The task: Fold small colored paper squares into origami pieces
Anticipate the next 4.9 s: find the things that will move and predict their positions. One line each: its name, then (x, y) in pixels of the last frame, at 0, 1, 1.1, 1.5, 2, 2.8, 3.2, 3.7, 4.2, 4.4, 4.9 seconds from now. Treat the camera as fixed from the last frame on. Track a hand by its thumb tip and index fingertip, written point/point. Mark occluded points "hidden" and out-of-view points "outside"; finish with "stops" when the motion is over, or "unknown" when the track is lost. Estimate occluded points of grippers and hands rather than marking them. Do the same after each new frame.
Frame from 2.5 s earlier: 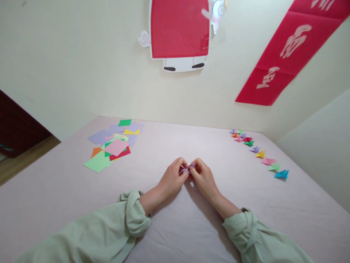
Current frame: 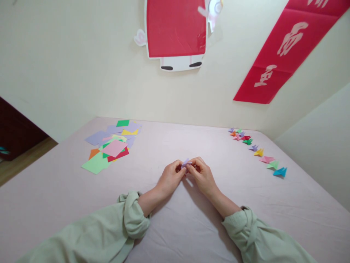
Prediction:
right hand: (188, 165)/(187, 168) (189, 163)/(190, 167) (190, 163)/(190, 168) (189, 164)/(191, 159) (187, 165)/(188, 166) (188, 165)/(189, 168) (188, 165)/(189, 168) (193, 161)/(193, 158) (189, 163)/(193, 169) stops

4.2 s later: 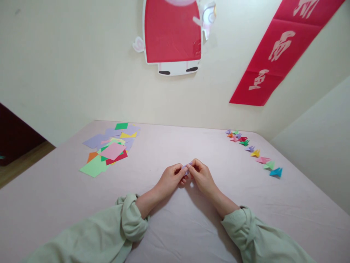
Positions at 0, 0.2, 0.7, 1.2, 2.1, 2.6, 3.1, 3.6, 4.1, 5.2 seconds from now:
left hand: (189, 167)/(187, 176) (190, 168)/(186, 176) (191, 170)/(185, 175) (191, 172)/(185, 176) (189, 169)/(188, 179) (189, 168)/(189, 177) (191, 171)/(190, 180) (191, 172)/(190, 182) (194, 176)/(192, 183) (183, 165)/(181, 168)
right hand: (186, 165)/(191, 171) (187, 164)/(191, 171) (189, 162)/(192, 169) (193, 159)/(196, 167) (189, 162)/(192, 170) (191, 160)/(192, 173) (188, 162)/(192, 171) (194, 158)/(196, 172) (192, 161)/(195, 173) (188, 165)/(190, 171)

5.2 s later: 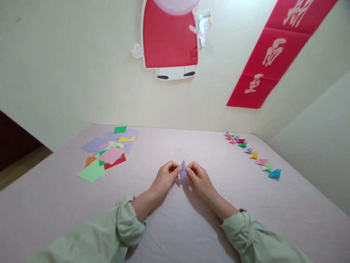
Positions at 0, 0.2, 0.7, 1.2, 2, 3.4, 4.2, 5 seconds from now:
small lavender origami paper: (183, 169) (181, 169) (183, 170) (183, 169) (181, 168) (184, 177) stops
left hand: (182, 168)/(180, 171) (181, 166)/(179, 170) (181, 169)/(177, 168) (182, 169)/(179, 170) (181, 167)/(179, 170) (174, 179)/(180, 179) (179, 175)/(179, 177) (182, 180)/(184, 179)
right hand: (187, 168)/(189, 174) (187, 167)/(188, 168) (186, 170)/(188, 170) (186, 170)/(187, 170) (183, 174)/(184, 169) (190, 181)/(183, 175) (187, 175)/(186, 178) (188, 174)/(187, 175)

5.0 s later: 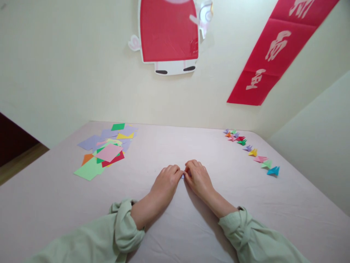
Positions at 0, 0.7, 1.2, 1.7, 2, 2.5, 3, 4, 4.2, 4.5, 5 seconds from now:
left hand: (181, 178)/(183, 177) (177, 183)/(185, 174) (175, 184)/(179, 173) (179, 175)/(180, 174) (178, 172)/(182, 175) (175, 176)/(180, 176) (177, 176)/(181, 177) (179, 173)/(179, 174) (179, 173)/(180, 173) (180, 174)/(181, 173) (180, 178)/(182, 176)
right hand: (187, 172)/(186, 173) (189, 183)/(185, 176) (191, 184)/(188, 177) (191, 180)/(187, 174) (194, 173)/(186, 172) (193, 182)/(182, 177) (186, 178)/(184, 179) (188, 175)/(188, 178) (189, 175)/(187, 175) (189, 176)/(184, 176) (188, 179)/(182, 177)

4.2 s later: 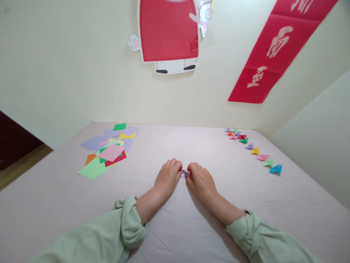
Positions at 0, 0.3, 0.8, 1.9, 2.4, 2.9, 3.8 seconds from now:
left hand: (180, 171)/(181, 172) (181, 172)/(183, 172) (181, 177)/(183, 175) (182, 189)/(182, 172) (185, 193)/(184, 174) (185, 195)/(185, 178) (181, 186)/(184, 179)
right hand: (190, 173)/(188, 174) (191, 174)/(185, 175) (190, 177)/(183, 175) (191, 185)/(180, 176) (196, 187)/(189, 187) (188, 169)/(183, 171) (186, 171)/(186, 172)

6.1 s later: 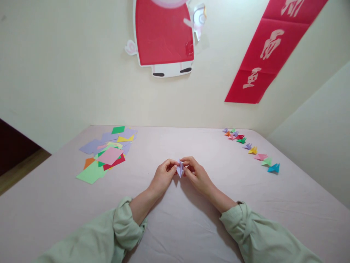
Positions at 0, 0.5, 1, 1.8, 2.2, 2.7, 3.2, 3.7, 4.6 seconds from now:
left hand: (178, 167)/(179, 166) (178, 169)/(181, 166) (179, 168)/(178, 169) (180, 168)/(177, 172) (180, 169)/(176, 171) (182, 169)/(179, 174) (181, 168)/(178, 173) (181, 169)/(181, 169) (181, 166)/(179, 170)
right hand: (185, 170)/(180, 163) (185, 171)/(183, 168) (182, 165)/(185, 169) (181, 165)/(186, 170) (182, 166)/(186, 168) (182, 165)/(185, 167) (182, 165)/(185, 172) (183, 167)/(184, 171) (183, 170)/(182, 171)

